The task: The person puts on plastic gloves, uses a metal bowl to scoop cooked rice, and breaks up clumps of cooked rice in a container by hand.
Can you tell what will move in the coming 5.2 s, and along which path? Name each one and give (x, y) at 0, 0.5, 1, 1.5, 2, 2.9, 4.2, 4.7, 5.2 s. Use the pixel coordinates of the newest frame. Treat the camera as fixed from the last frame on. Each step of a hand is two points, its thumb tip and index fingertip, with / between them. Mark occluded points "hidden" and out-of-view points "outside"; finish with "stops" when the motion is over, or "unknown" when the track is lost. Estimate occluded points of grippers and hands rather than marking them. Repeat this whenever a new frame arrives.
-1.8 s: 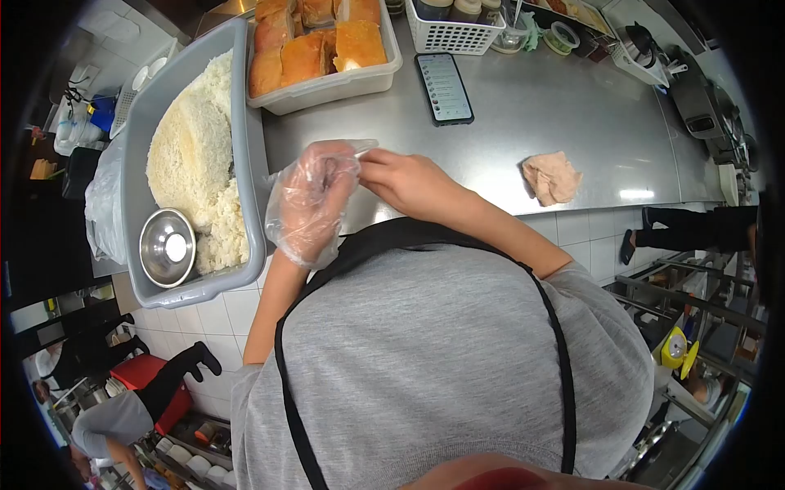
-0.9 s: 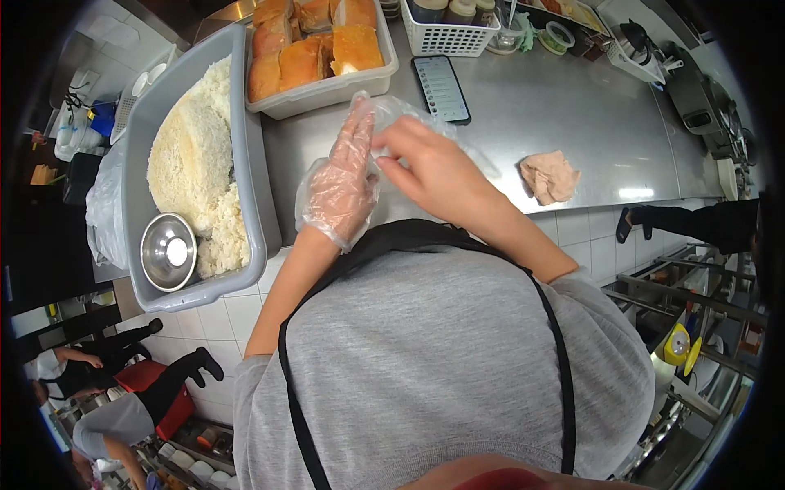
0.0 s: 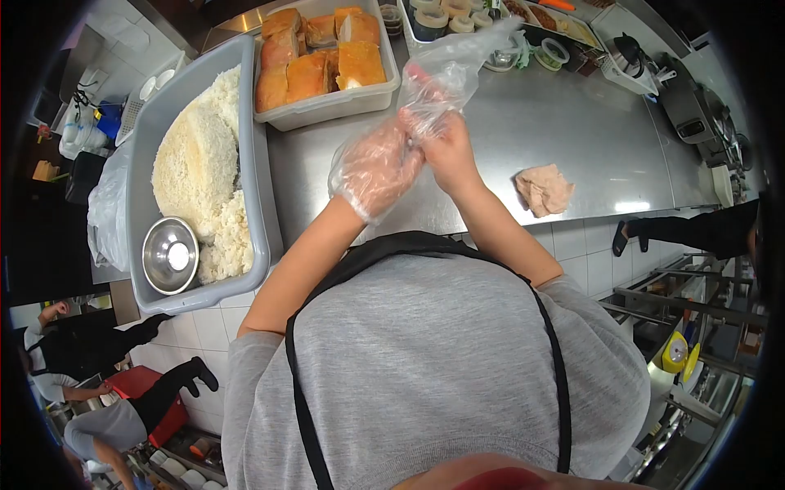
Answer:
small metal bowl: (171, 255) (171, 255) (171, 255) (171, 255) (171, 255) (156, 216) (168, 185) (173, 187) (173, 213)
left hand: (419, 147)/(412, 128) (457, 148)/(449, 137) (459, 132)/(436, 116) (322, 168)/(303, 159) (164, 266)/(167, 253) (144, 198)/(142, 188) (149, 178)/(152, 173) (155, 180)/(156, 168) (154, 197)/(160, 185)
right hand: (396, 120)/(399, 90) (531, 56)/(505, 11) (503, 24)/outside (310, 58)/(274, 33) (65, 198)/(107, 149) (223, 273)/(224, 234) (191, 283)/(191, 267) (205, 267)/(202, 251) (155, 199)/(147, 180)

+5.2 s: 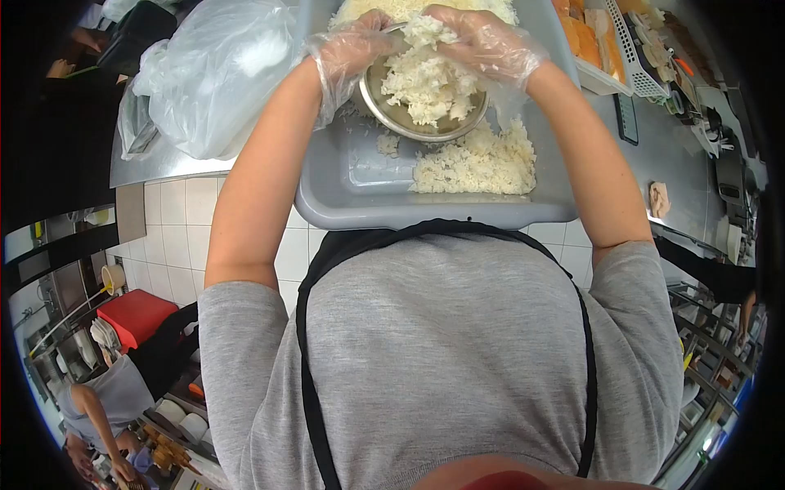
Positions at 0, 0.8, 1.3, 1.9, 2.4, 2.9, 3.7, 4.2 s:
small metal bowl: (423, 83) (418, 69) (416, 72) (415, 82) (412, 69) (410, 49) (410, 54) (411, 59)
left hand: (400, 45)/(398, 35) (387, 33)/(386, 22) (383, 37)/(382, 24) (394, 41)/(394, 37) (387, 22)/(385, 18) (374, 12)/(368, 5) (375, 15)/(370, 9) (375, 21)/(367, 18)
right hand: (437, 51)/(411, 17) (472, 149)/(476, 129) (489, 198)/(487, 160) (448, 90)/(428, 33) (468, 47)/(457, 27) (473, 176)/(483, 166) (482, 188)/(491, 163) (495, 187)/(476, 159)

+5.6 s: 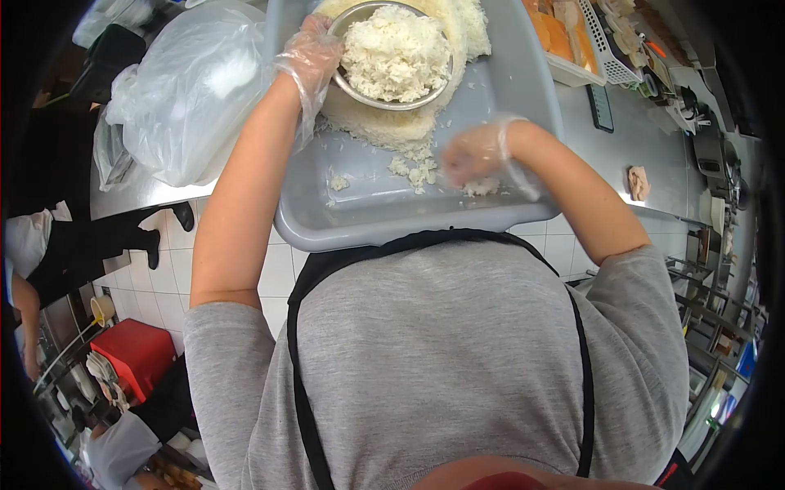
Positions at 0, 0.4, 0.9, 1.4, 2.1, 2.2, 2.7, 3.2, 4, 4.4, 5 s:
small metal bowl: (390, 55) (385, 54) (389, 59) (396, 76) (389, 56) (391, 54) (386, 49) (383, 50) (384, 59) (448, 110) (473, 142)
left hand: (335, 46)/(329, 31) (337, 44)/(324, 29) (340, 50)/(334, 30) (357, 53)/(355, 37) (335, 41)/(333, 22) (340, 39)/(336, 22) (330, 35)/(326, 19) (329, 37)/(327, 21) (333, 42)/(334, 27) (415, 79)/(418, 66) (443, 113)/(453, 86)
right hand: (458, 181)/(455, 175) (388, 195)/(378, 190) (476, 200)/(474, 186) (392, 98)/(370, 57) (462, 167)/(456, 155) (450, 183)/(443, 172) (365, 188)/(362, 184) (473, 139)/(481, 131) (504, 197)/(507, 195) (485, 138)/(478, 89) (507, 171)/(507, 127)

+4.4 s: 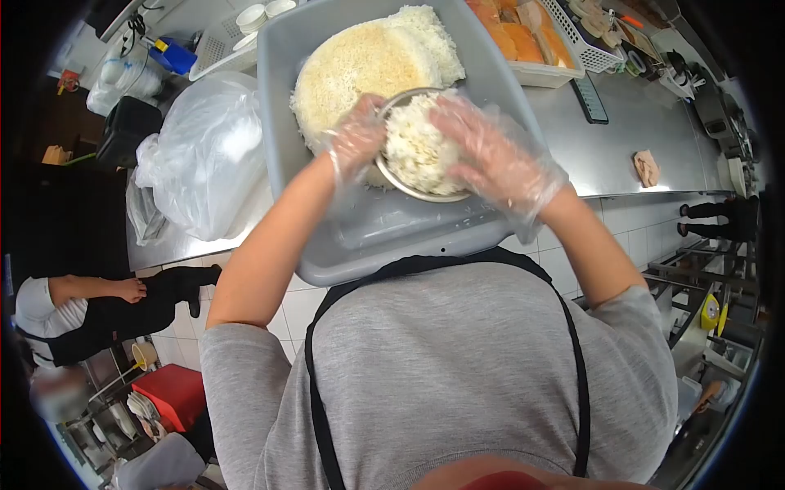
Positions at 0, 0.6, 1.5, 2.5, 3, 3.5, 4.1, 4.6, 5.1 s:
small metal bowl: (429, 143) (460, 168) stops
mound of cooked rice: (362, 80) (362, 80) (391, 92) (378, 88) (384, 82) stops
left hand: (388, 124)/(390, 111) (424, 148)/(431, 120) (405, 81)/(376, 48) (360, 84)/(349, 53) (373, 57)/(361, 32) (395, 72)/(379, 40) (370, 34)/(354, 31) (355, 72)/(340, 46) (359, 81)/(345, 57)
right hand: (453, 164)/(433, 121) (489, 189)/(482, 147) (407, 108)/(420, 66) (391, 91)/(383, 67) (386, 69)/(379, 28) (398, 56)/(382, 36) (389, 27)/(382, 15) (406, 9)/(409, 2) outside

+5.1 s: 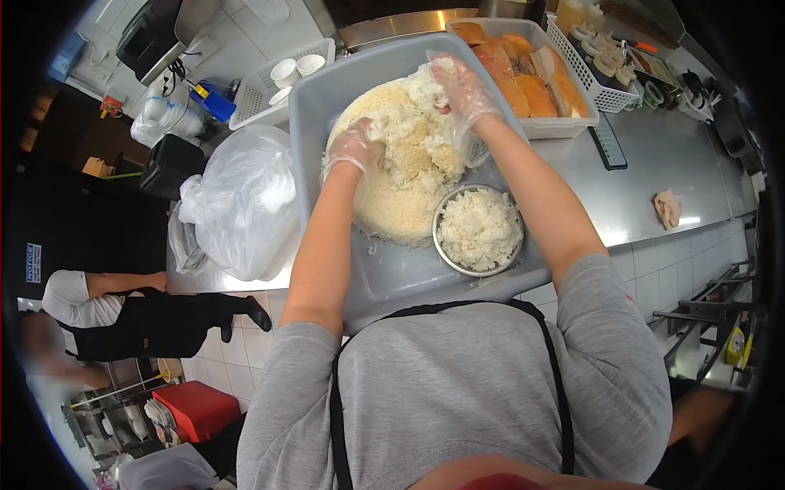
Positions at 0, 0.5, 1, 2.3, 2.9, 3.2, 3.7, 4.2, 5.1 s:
left hand: (381, 146)/(369, 122) (371, 97)/(354, 87) (403, 132)/(398, 115) (414, 162)/(413, 134) (407, 174)/(393, 122) (407, 147)/(391, 116) (387, 121)/(389, 115) (399, 120)/(386, 119) (366, 101)/(389, 100)
right hand: (429, 69)/(438, 60) (426, 73)/(452, 62) (426, 78)/(433, 68) (455, 130)/(446, 91) (428, 144)/(410, 128) (417, 175)/(399, 121) (394, 147)/(381, 113) (410, 99)/(422, 79) (374, 152)/(360, 105)

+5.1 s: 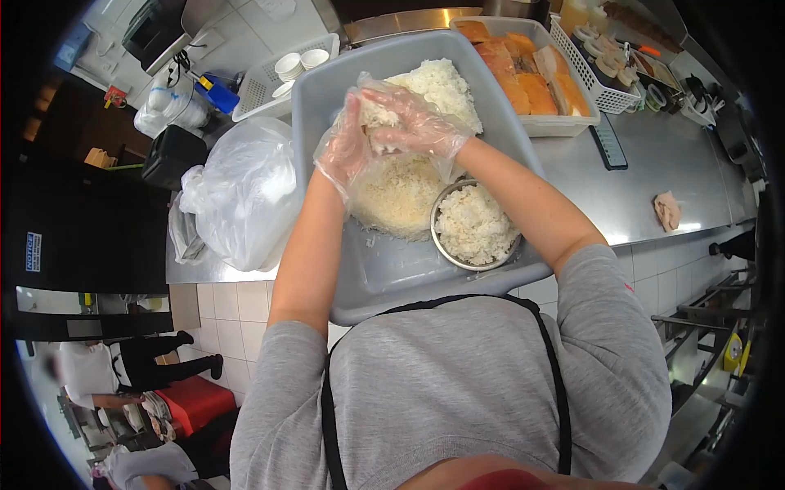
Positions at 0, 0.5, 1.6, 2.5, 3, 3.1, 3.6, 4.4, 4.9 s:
left hand: (367, 93)/(390, 93) (397, 106)/(390, 99) (369, 89)/(361, 103) (436, 154)/(403, 86) (420, 133)/(403, 85) (419, 131)/(402, 86) (409, 120)/(389, 89) (389, 103)/(374, 93) (405, 163)/(411, 126)
right hand: (374, 143)/(361, 97) (391, 98)/(404, 92) (411, 122)/(412, 81) (414, 105)/(428, 79) (388, 118)/(404, 85) (388, 114)/(408, 94) (408, 87)/(419, 78) (414, 87)/(424, 78) (416, 73)/(438, 66)

